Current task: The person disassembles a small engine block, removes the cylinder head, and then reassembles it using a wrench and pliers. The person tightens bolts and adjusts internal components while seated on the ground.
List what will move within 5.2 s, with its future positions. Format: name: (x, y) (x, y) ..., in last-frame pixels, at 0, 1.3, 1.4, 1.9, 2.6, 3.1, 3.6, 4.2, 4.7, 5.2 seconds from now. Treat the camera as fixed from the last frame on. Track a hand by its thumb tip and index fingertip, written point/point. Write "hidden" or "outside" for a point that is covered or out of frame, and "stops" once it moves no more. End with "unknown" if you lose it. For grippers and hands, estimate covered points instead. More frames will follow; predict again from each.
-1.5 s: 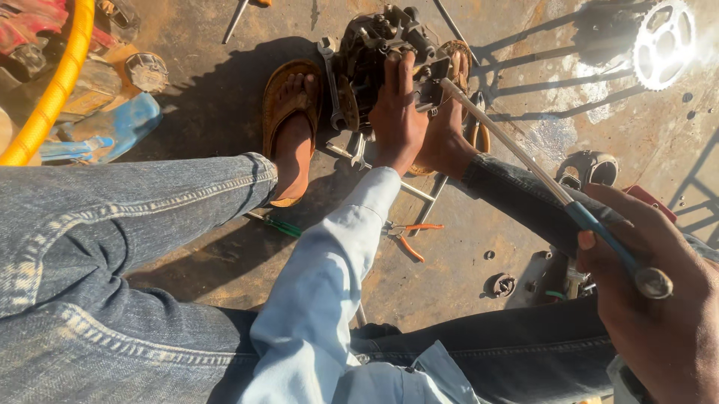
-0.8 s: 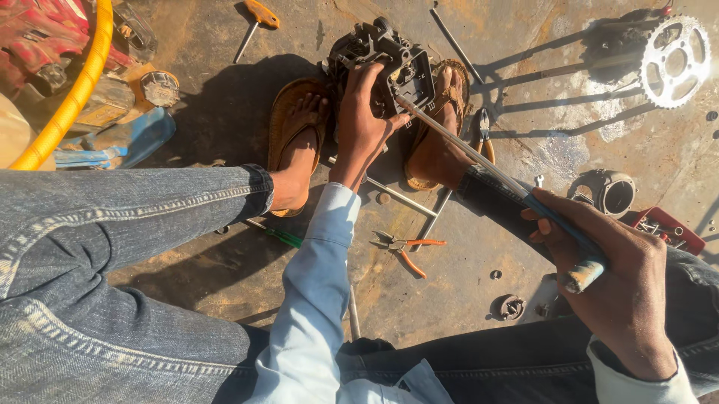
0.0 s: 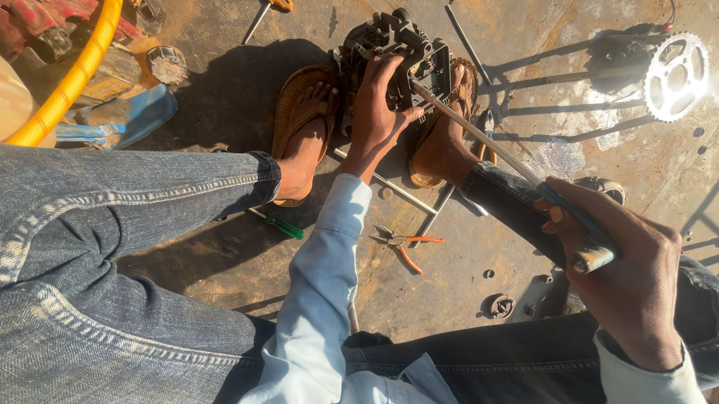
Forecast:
T-handle socket wrench with blue grip: (526, 175) (548, 181) (549, 177) (549, 165) (545, 157) (542, 150) (544, 149) (541, 150) (543, 171) (546, 175)
small engine block: (391, 67) (388, 76) (388, 76) (388, 76) (388, 76) (388, 76) (388, 76) (388, 76) (391, 73) (396, 81)
left hand: (421, 111)/(402, 57) (522, 172)/(548, 150) (515, 171)/(542, 147) (510, 164)/(541, 138) (510, 162)/(542, 138) (513, 158)/(542, 136) (511, 159)/(542, 132) (518, 156)/(553, 135) (415, 127)/(409, 31) (423, 133)/(415, 40)
right hand: (554, 223)/(554, 184) (643, 223)/(632, 239) (693, 236)/(631, 258) (616, 234)/(637, 202) (638, 231)/(638, 244) (629, 217)/(658, 215) (635, 226)/(676, 198) (611, 196)/(605, 163) (606, 214)/(643, 212) (601, 206)/(607, 230)

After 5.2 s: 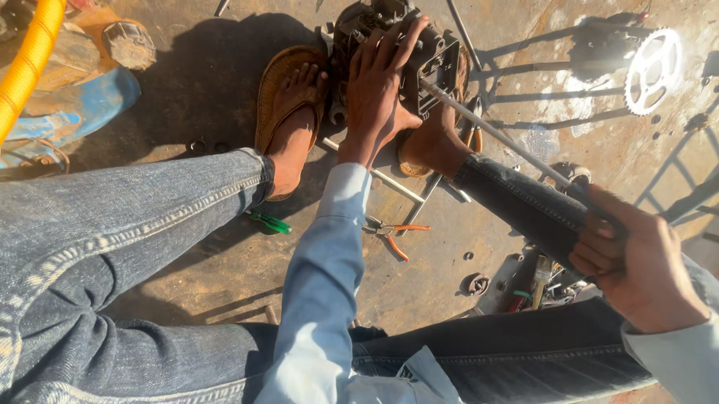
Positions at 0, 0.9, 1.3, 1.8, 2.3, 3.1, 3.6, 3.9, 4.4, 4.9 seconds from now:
T-handle socket wrench with blue grip: (545, 169) (572, 157) (544, 172) (543, 173) (567, 188) (588, 165) (579, 144) (583, 130) (583, 134) (630, 153)
right hand: (596, 202)/(599, 225) (605, 211)/(620, 169) (597, 233)/(611, 217) (577, 232)/(581, 233) (551, 207)/(557, 204) (578, 209)/(594, 190) (603, 205)/(601, 169) (616, 198)/(609, 166) (648, 167)/(657, 196) (650, 139)/(627, 179)

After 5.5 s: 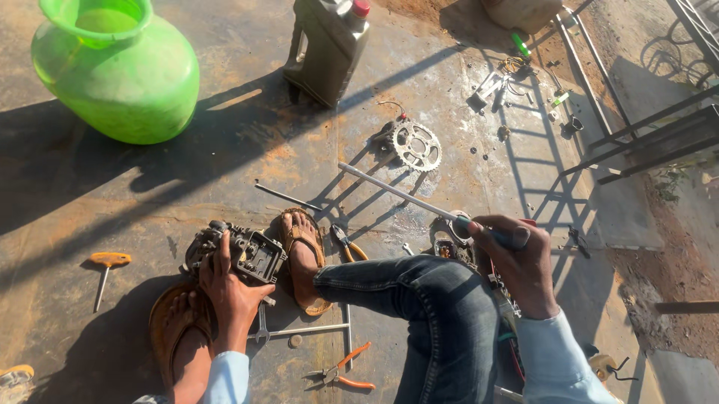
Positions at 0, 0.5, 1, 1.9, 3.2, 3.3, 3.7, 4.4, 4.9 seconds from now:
T-handle socket wrench with blue grip: (438, 212) (419, 371) outside (330, 316) stops
small engine block: (236, 256) (239, 240) (236, 220) (235, 278) (245, 273) (240, 269) stops
round grey metal flywheel housing: (455, 226) (455, 226) (455, 226) (446, 222) (383, 216) (338, 238) (242, 257) (279, 259) (275, 259)
left hand: (273, 286)/(225, 232) (271, 237)/(208, 194) (260, 202)/(212, 151) (196, 238)/(165, 251) (198, 263)/(175, 269) (223, 243)/(220, 249) (221, 244)/(225, 238) (240, 227)/(240, 228) (234, 240)/(227, 230)
right hand: (473, 231)/(469, 229) (440, 401)/(430, 402) outside (363, 238)/(360, 218) (378, 215)/(371, 183) (361, 248)/(349, 219) (270, 234)/(267, 213) (294, 245)/(296, 235) (296, 249)/(297, 234)

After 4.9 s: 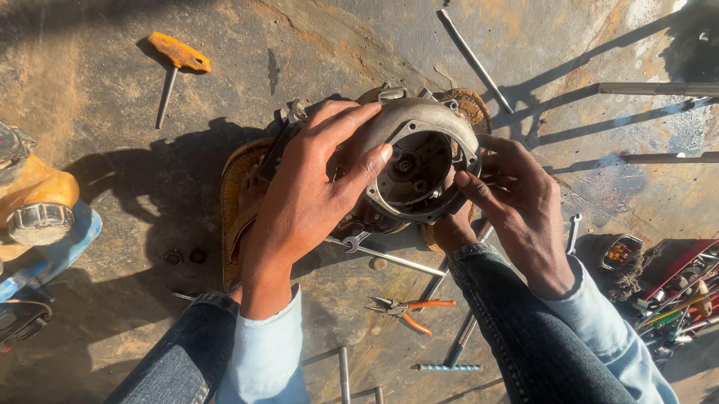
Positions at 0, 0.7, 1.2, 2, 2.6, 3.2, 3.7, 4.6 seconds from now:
round grey metal flywheel housing: (416, 159) (416, 153) (422, 150) (430, 187) (445, 195) (461, 215) (452, 239) (485, 245)
left hand: (388, 148)/(378, 105) (369, 126)/(377, 103) (389, 150)/(385, 108) (409, 196)/(414, 140) (414, 201)/(419, 146) (423, 209)/(436, 149) (415, 229)/(431, 166) (436, 261)/(456, 188)
right hand: (463, 181)/(473, 147) (462, 168)/(469, 139) (472, 164)/(483, 133) (488, 125)/(459, 127) (496, 165)/(486, 149) (512, 165)/(518, 150) (501, 199)/(504, 181) (589, 233)/(588, 228)

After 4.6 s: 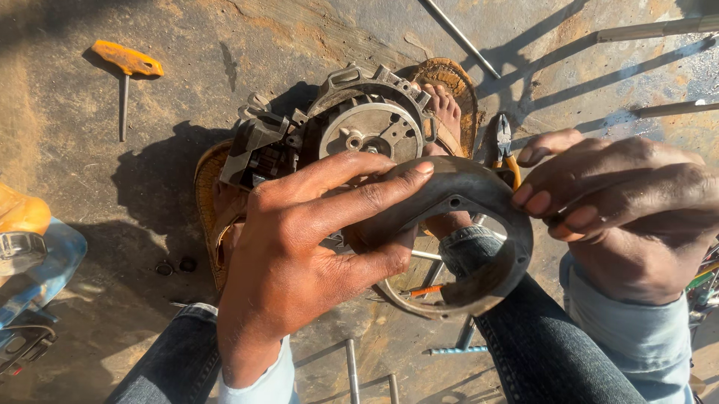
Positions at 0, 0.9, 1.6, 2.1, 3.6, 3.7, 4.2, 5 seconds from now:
round grey metal flywheel housing: (447, 236) (572, 85) (589, 112) (586, 120) (347, 57) (308, 65) (406, 157) (376, 145)
small dark bolts: (554, 221) hidden hidden hidden hidden hidden hidden (449, 171)
left hand: (405, 254)/(413, 173) (548, 142)/(525, 68) (540, 211)/(610, 161) (544, 225)/(603, 185) (307, 163)/(292, 146) (246, 171)/(247, 144) (314, 152)/(331, 127) (341, 149)/(324, 101)
right hand: (570, 210)/(569, 204) (614, 85)/(567, 58) (550, 43)/(528, 41) (558, 44)/(537, 36) (434, 164)/(447, 157) (434, 162)/(443, 156) (490, 184)/(474, 141) (428, 184)/(438, 144)

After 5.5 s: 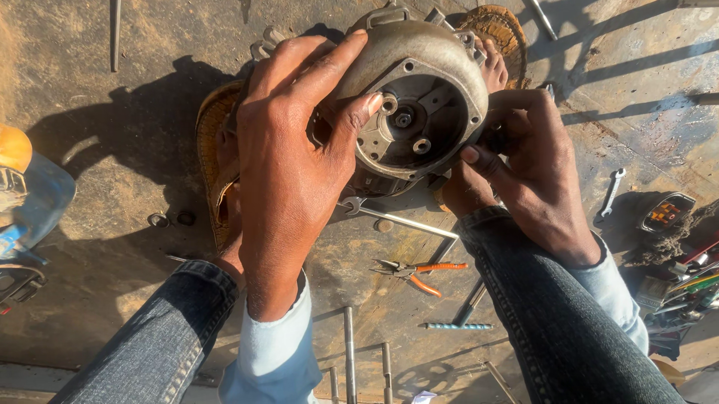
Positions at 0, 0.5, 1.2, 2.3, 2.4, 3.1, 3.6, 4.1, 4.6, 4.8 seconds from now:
round grey metal flywheel housing: (412, 101) (409, 104) (419, 98) (420, 95) (418, 96) (406, 103) (417, 89) (413, 96) (389, 91) (389, 91)
small dark bolts: hidden hidden hidden hidden hidden (513, 109) (497, 67) (529, 78) (520, 130) (519, 137)
left hand: (379, 98)/(357, 42) (377, 101)/(363, 43) (359, 123)/(304, 76) (388, 120)/(336, 75) (390, 121)/(332, 75) (371, 119)/(314, 83) (466, 134)/(432, 18) (472, 130)/(433, 28) (513, 135)/(532, 99) (512, 147)/(526, 119)
right hand: (465, 152)/(486, 107) (461, 153)/(480, 109) (468, 150)/(493, 100) (485, 137)/(527, 71) (484, 138)/(525, 71) (493, 140)/(517, 89) (487, 87)/(479, 25) (514, 107)/(521, 27) (517, 149)/(533, 52) (517, 159)/(540, 45)

